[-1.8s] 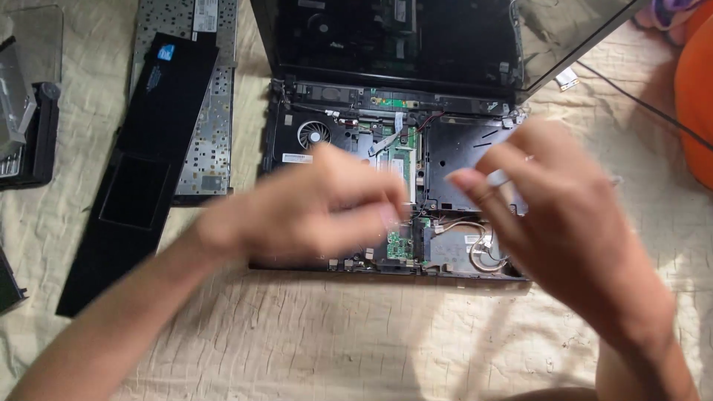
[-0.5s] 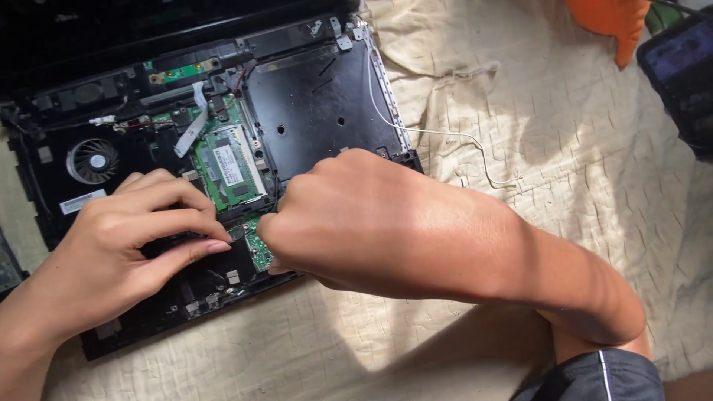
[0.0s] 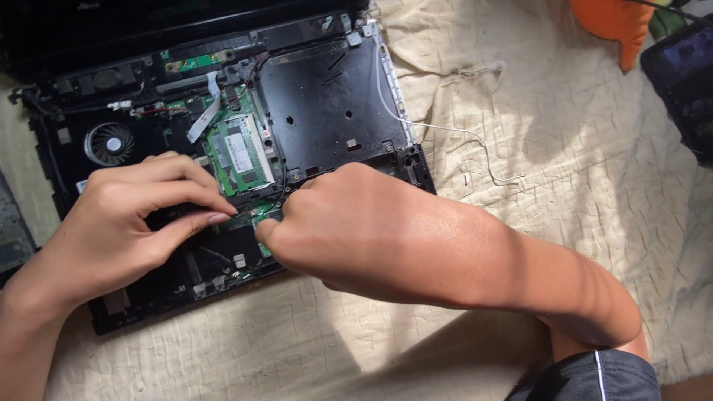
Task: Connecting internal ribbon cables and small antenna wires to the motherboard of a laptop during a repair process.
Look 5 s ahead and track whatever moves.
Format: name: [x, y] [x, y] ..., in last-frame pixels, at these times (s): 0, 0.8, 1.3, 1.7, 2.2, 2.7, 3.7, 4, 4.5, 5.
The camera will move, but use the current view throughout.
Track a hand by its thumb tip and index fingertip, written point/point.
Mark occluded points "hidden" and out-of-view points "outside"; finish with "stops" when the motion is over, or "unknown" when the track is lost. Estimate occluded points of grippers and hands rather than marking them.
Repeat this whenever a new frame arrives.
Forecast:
thin black antenna wire: [250, 211] [246, 212] [244, 213] [230, 226] [220, 220] stops
left hand: [214, 223]/[227, 216] [197, 222]/[220, 219] [206, 223]/[222, 218] [207, 226]/[214, 221] [204, 222]/[190, 226] stops
right hand: [315, 245]/[310, 232] [298, 246]/[304, 240] [293, 241]/[296, 234] [299, 248]/[283, 235] [260, 242]/[287, 240] [249, 240]/[283, 238] [260, 252]/[273, 249] [254, 253]/[265, 245] [262, 268]/[249, 255] [258, 256]/[249, 243]

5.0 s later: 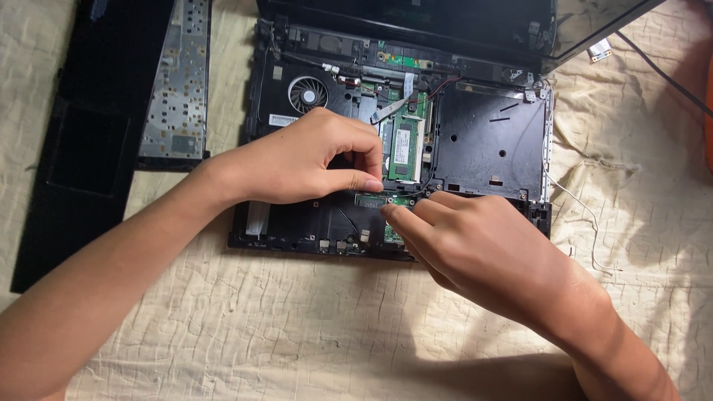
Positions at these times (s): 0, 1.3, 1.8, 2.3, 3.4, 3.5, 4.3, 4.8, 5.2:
right hand: [407, 233]/[407, 219] [394, 246]/[401, 232] [404, 243]/[400, 222] [406, 254]/[401, 231] [409, 257]/[406, 244] [410, 256]/[406, 241] [412, 246]/[412, 226] [415, 250]/[421, 240] [423, 230]/[444, 229]

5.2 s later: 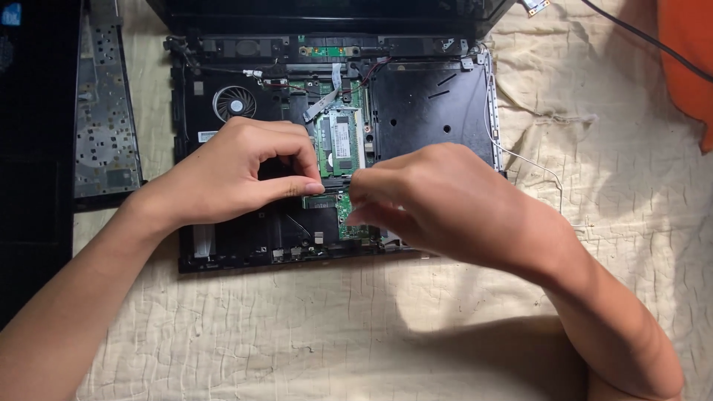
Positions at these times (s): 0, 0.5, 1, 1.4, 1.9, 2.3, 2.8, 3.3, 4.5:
right hand: [363, 219]/[381, 215] [362, 209]/[380, 206] [335, 215]/[383, 219] [367, 213]/[369, 202] [361, 210]/[372, 202] [359, 221]/[375, 218] [369, 222]/[370, 215] [369, 224]/[373, 219] [363, 216]/[369, 213]

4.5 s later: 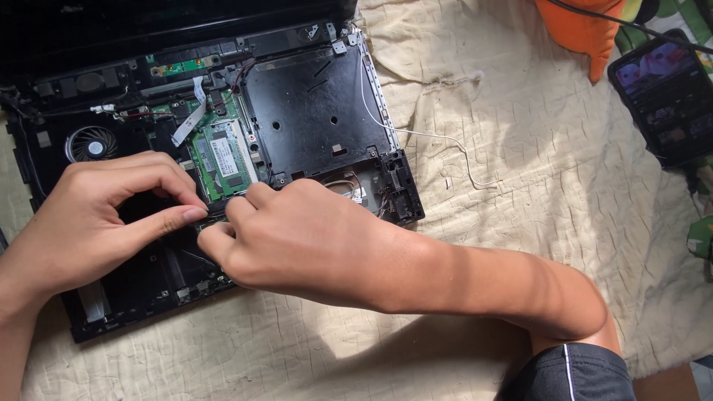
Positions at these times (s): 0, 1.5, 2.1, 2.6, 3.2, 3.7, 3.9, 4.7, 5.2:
right hand: [245, 235]/[247, 231] [247, 237]/[249, 234] [247, 238]/[255, 235] [248, 240]/[259, 241] [251, 242]/[250, 238] [242, 239]/[240, 228] [244, 239]/[241, 233] [246, 239]/[259, 239] [250, 241]/[254, 236]

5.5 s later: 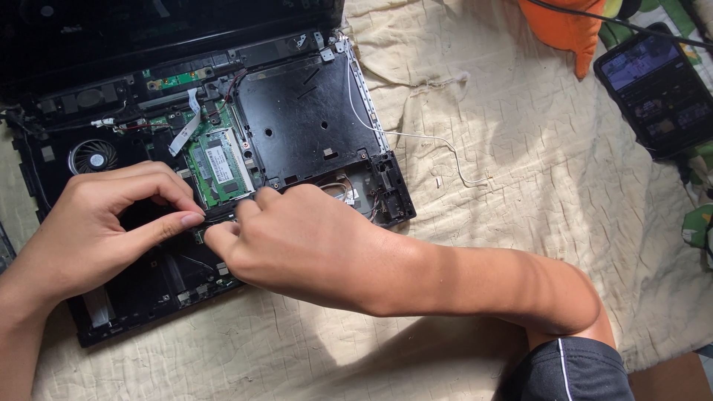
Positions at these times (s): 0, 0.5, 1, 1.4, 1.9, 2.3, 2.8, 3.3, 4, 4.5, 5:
right hand: [250, 240]/[258, 239] [252, 243]/[260, 244] [247, 245]/[256, 244] [253, 240]/[235, 224] [260, 249]/[240, 241] [233, 258]/[258, 240] [253, 244]/[246, 229] [272, 230]/[251, 219] [255, 210]/[252, 205] [252, 217]/[255, 210] [249, 214]/[224, 201]

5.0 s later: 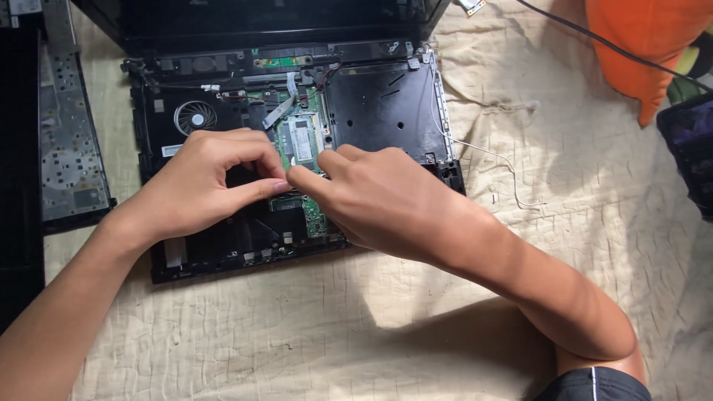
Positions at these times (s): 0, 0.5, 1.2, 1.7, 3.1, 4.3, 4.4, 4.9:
thin black antenna wire: [300, 190] [298, 193] [301, 194] [295, 193] [296, 193] [286, 199] stops
left hand: [285, 184]/[279, 186] [284, 187]/[277, 189] [287, 188]/[281, 189] [285, 188]/[282, 189] [279, 192]/[281, 188] stops
right hand: [333, 194]/[319, 177] [334, 193]/[325, 182] [326, 194]/[332, 186] [329, 201]/[323, 187] [331, 188]/[319, 168] [325, 200]/[293, 161] [329, 199]/[306, 172] [330, 195]/[304, 167]

